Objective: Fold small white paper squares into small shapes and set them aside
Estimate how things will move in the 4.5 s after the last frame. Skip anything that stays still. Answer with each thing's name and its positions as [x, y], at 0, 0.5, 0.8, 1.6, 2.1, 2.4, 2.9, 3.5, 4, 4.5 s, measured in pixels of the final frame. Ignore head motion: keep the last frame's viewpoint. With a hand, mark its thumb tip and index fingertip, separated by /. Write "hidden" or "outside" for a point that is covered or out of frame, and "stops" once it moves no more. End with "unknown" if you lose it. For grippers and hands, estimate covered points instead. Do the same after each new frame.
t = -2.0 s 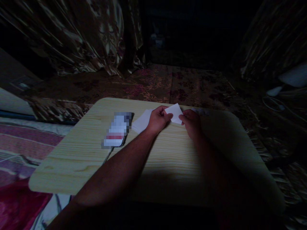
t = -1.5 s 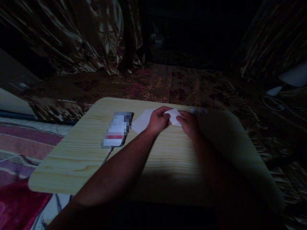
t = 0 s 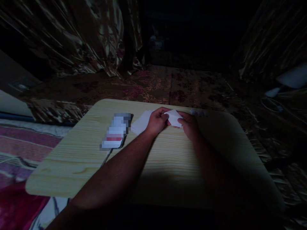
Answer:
left hand: [170, 115]/[171, 112] [168, 114]/[170, 112] [172, 116]/[170, 112] [172, 117]/[170, 109] [173, 116]/[169, 104] [173, 115]/[170, 109] [175, 118]/[172, 113] [176, 118]/[173, 116] [172, 115]/[170, 113] [173, 116]/[170, 113]
right hand: [177, 119]/[173, 113] [177, 120]/[172, 118] [177, 120]/[172, 118] [176, 121]/[172, 117] [174, 119]/[176, 119] [173, 121]/[174, 117] [176, 117]/[177, 115] [174, 119]/[177, 118] [175, 120]/[173, 119] [174, 120]/[173, 120]

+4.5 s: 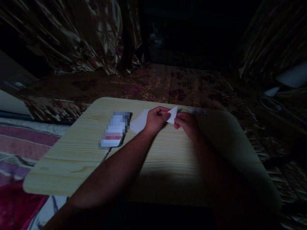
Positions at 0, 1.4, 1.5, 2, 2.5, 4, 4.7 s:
right hand: [173, 119]/[172, 119] [173, 118]/[173, 120] [173, 118]/[174, 120] [172, 119]/[173, 123] [171, 120]/[173, 124] [177, 114]/[178, 119] [177, 114]/[178, 114]

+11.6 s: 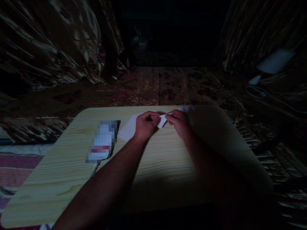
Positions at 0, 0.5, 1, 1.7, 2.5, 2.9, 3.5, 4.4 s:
small folded white paper: [162, 121] [162, 119] [161, 120] [160, 120] [160, 119] [160, 117] [158, 116] [162, 120]
left hand: [162, 118]/[160, 116] [161, 117]/[159, 116] [161, 117]/[158, 116] [159, 117]/[157, 116] [158, 117]/[156, 115] [158, 116]/[155, 115] [155, 115]/[153, 114] [160, 120]/[159, 115]
right hand: [165, 115]/[168, 117] [168, 112]/[168, 116] [165, 114]/[167, 119] [162, 117]/[165, 123] [160, 118]/[162, 124] [159, 120]/[162, 125] [159, 124]/[163, 126] [162, 118]/[164, 121]

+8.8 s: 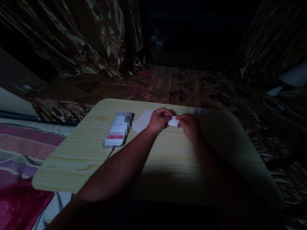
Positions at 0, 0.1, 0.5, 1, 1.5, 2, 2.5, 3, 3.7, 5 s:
left hand: [173, 118]/[171, 116] [173, 118]/[171, 116] [174, 118]/[172, 116] [174, 116]/[170, 114] [177, 118]/[175, 113] [179, 121]/[175, 121] [178, 123]/[173, 124] [176, 118]/[172, 119] [176, 118]/[171, 118] [177, 119]/[175, 118]

